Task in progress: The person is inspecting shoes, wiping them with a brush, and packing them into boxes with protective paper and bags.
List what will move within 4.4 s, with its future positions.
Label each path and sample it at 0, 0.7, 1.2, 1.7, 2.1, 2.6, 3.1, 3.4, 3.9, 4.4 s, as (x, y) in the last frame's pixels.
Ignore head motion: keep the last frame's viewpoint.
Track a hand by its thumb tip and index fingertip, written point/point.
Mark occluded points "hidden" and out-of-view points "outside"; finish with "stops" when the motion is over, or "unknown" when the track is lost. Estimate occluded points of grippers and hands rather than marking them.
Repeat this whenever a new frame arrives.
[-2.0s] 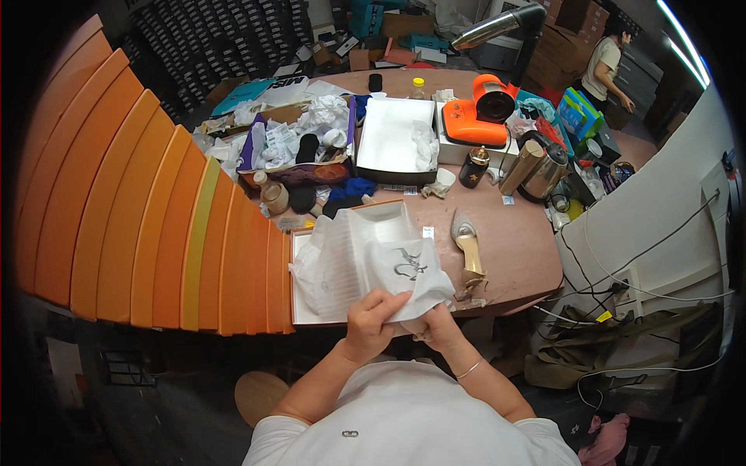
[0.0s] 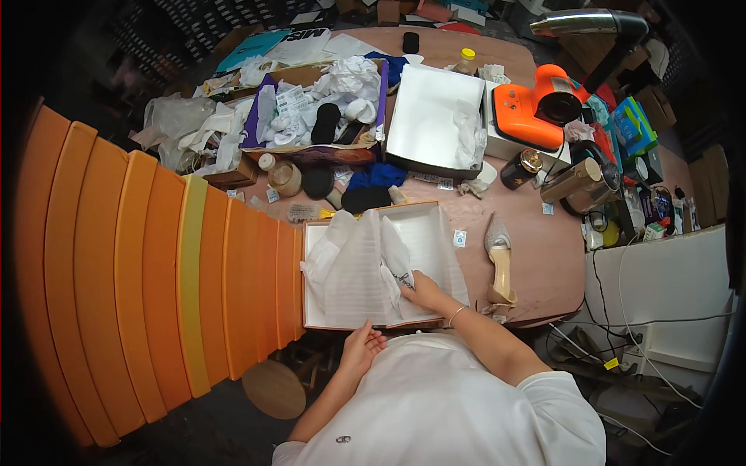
white dust bag with logo: (326, 250) (326, 250) (326, 250) (339, 271) (356, 284) (363, 290) (342, 275) (348, 288) stops
white protective paper sheet: (354, 273) (418, 264) (424, 262) stops
left hand: (367, 321)/(373, 329) (412, 292)/(406, 271) (328, 283)/(315, 253) (312, 292)/(317, 276) (335, 272)/(338, 265) (351, 280)/(352, 274) (407, 299)/(413, 273) (496, 304)/(496, 293) (501, 307)/(503, 297) (496, 295)/(494, 286)
right hand: (399, 288)/(408, 278) (462, 303)/(471, 277) (493, 302)/(500, 278) (493, 302)/(499, 281) (490, 302)/(495, 292) (508, 291)/(512, 284) (504, 313)/(505, 306) (502, 311)/(501, 309) (511, 303)/(512, 301) (519, 289)/(510, 288)

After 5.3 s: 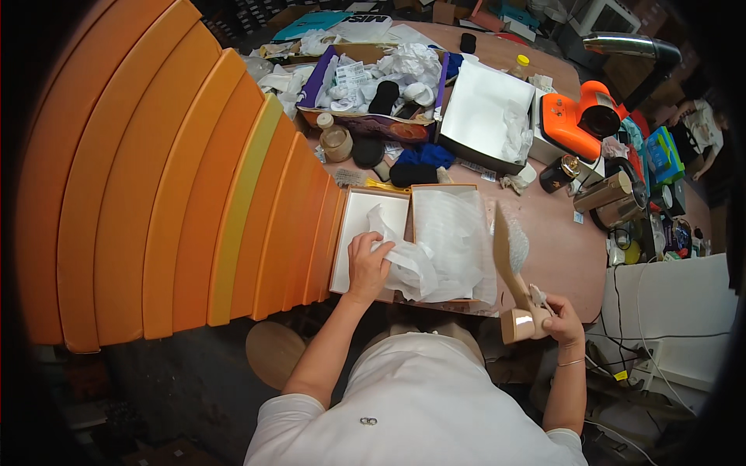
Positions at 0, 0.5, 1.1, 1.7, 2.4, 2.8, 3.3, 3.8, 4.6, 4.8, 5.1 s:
silver high-heeled shoe: (516, 280) (432, 291) (428, 319) hidden hidden hidden hidden hidden hidden hidden hidden
white dust bag with logo: (403, 261) (402, 228) (418, 231) (435, 229) (376, 258) (441, 243) (442, 230) (446, 228) hidden hidden hidden
white protective paper sheet: (456, 242) (456, 242) (456, 242) (456, 242) (456, 242) (456, 242) (456, 242) (456, 242) (447, 238) (439, 239) (440, 241)
left hand: (386, 257)/(388, 238) (368, 245)/(371, 234) (418, 265)/(422, 253) (430, 312)/(450, 305) (376, 291)/(385, 267) (421, 228)/(390, 190) (464, 249)/(440, 227) (458, 252)/(446, 235) (397, 277)/(392, 268) (394, 282)/(390, 267) (366, 276)/(369, 270)
right hand: (542, 324)/(526, 298) (471, 300)/(441, 286) (458, 350)/(439, 295) (420, 288)/(423, 260) (398, 333)/(386, 309) (467, 300)/(477, 253) (482, 280)/(479, 283) (527, 276)/(528, 269) (441, 255)/(455, 222) (407, 265)/(419, 223) (420, 263)/(434, 226)

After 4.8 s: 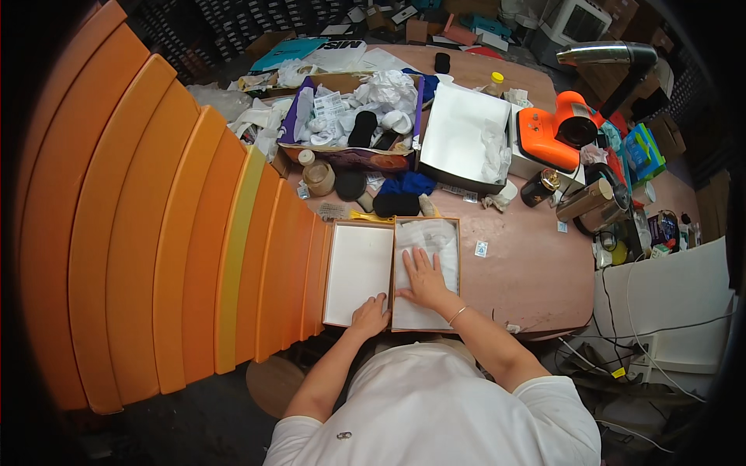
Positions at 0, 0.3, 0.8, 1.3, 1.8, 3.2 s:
orange shoebox base: (425, 275) (425, 275) (418, 277) (527, 293) (553, 285) hidden
orange shoebox lid: (359, 275) (367, 267) (420, 270) (543, 287) (574, 281) hidden
left hand: (387, 310)/(381, 295) (359, 309)/(362, 302) (385, 274)/(384, 275) (501, 297)/(496, 294) (544, 310)/(532, 301) outside
right hand: (398, 292)/(406, 252) (410, 291)/(421, 254) (437, 265)/(444, 264) (554, 295)/(551, 281) (574, 280)/(585, 270) (544, 319)/(642, 356)

